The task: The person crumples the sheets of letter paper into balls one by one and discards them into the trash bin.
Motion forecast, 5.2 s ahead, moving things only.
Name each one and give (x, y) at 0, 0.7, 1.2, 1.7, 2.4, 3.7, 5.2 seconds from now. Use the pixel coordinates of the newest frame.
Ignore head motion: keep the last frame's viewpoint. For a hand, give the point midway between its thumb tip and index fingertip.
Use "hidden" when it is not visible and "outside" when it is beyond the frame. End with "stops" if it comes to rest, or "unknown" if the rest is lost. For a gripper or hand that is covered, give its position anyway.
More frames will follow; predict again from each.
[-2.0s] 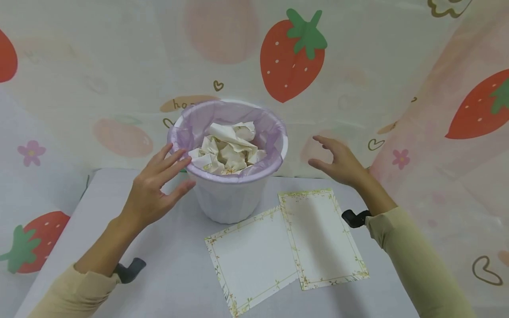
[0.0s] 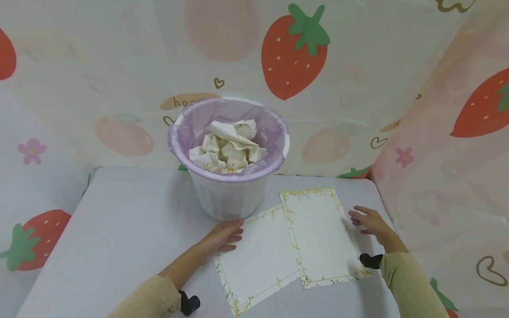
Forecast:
floral-bordered letter paper: (322, 236) (308, 239) (299, 239) (302, 239) (308, 230) (309, 225) (318, 225)
left hand: (241, 219) (258, 216) (262, 212) (266, 218) (269, 218) (269, 208) (273, 202)
right hand: (342, 206) (332, 210) (322, 216) (324, 209) (328, 200) (338, 211) (341, 215)

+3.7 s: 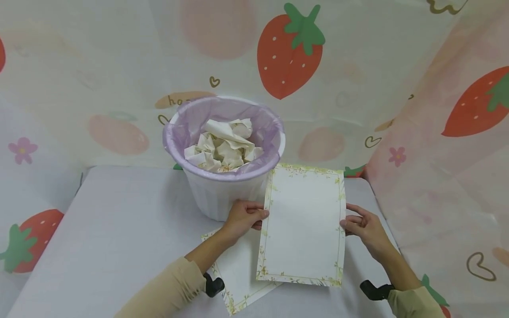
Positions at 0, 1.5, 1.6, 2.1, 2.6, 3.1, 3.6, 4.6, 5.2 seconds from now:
floral-bordered letter paper: (304, 223) (311, 221) (311, 221) (312, 229) (313, 227) (311, 240) (306, 240) (298, 240) (293, 240)
right hand: (333, 209) (336, 214) (336, 214) (332, 220) (331, 221) (332, 218) (329, 218) (321, 217) (310, 219)

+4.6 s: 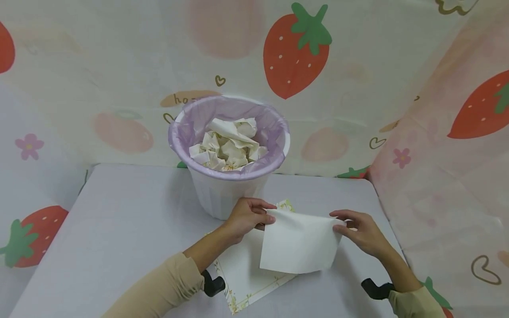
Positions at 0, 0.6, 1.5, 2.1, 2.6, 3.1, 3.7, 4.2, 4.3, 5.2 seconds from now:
floral-bordered letter paper: (301, 240) (296, 240) (295, 236) (297, 234) (293, 229) (293, 219) (286, 209) (286, 210) (286, 210) (292, 220)
left hand: (272, 210) (271, 210) (274, 210) (278, 210) (275, 211) (281, 218) (284, 224) (289, 228) (289, 227) (278, 210)
right hand: (324, 218) (313, 219) (298, 220) (297, 210) (300, 210) (298, 201) (293, 199) (294, 199) (295, 199) (298, 207)

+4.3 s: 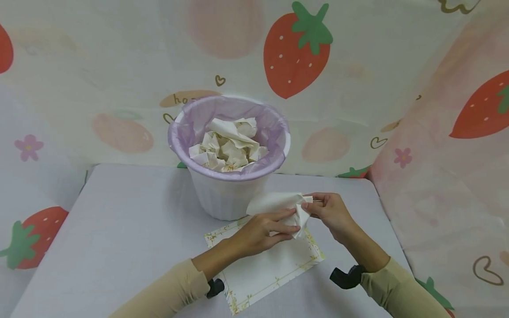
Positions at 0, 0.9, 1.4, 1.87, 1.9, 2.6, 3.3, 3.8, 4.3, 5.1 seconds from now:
floral-bordered letter paper: (286, 210) (293, 220) (291, 217) (288, 214) (288, 214) (284, 211) (281, 204) (285, 204) (283, 208) (282, 214)
left hand: (289, 228) (278, 210) (270, 212) (269, 203) (269, 203) (268, 196) (271, 200) (271, 203) (274, 206) (276, 211)
right hand: (295, 199) (298, 208) (293, 207) (293, 204) (292, 204) (287, 209) (275, 221) (279, 222) (280, 209) (278, 212)

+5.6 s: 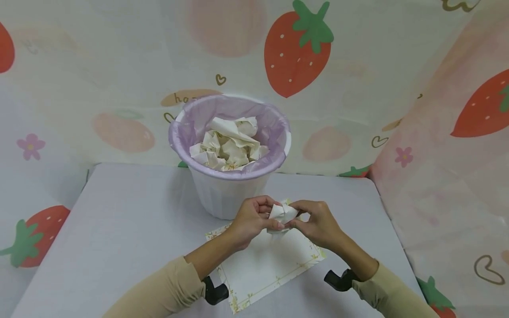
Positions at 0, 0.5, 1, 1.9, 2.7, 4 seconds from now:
floral-bordered letter paper: (282, 216) (283, 218) (284, 216) (278, 217) (279, 226) (283, 217)
left hand: (278, 214) (278, 210) (279, 213) (268, 204) (271, 214) (277, 213)

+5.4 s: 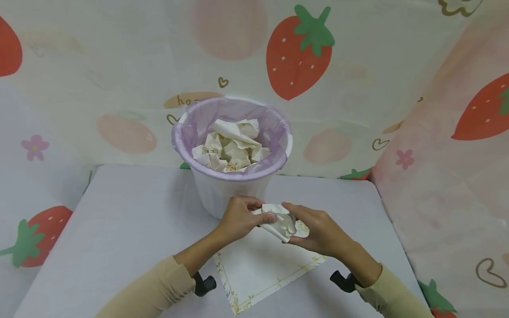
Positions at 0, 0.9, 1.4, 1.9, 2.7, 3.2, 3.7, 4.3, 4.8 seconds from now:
floral-bordered letter paper: (281, 222) (284, 215) (288, 219) (285, 231) (284, 226) (283, 225) (280, 220) stops
left hand: (269, 212) (269, 212) (272, 220) (270, 230) (277, 224) (274, 223) (272, 219) (271, 213) (274, 212)
right hand: (280, 218) (283, 209) (286, 212) (283, 222) (279, 220) (276, 221) (270, 221) (270, 214) (272, 214)

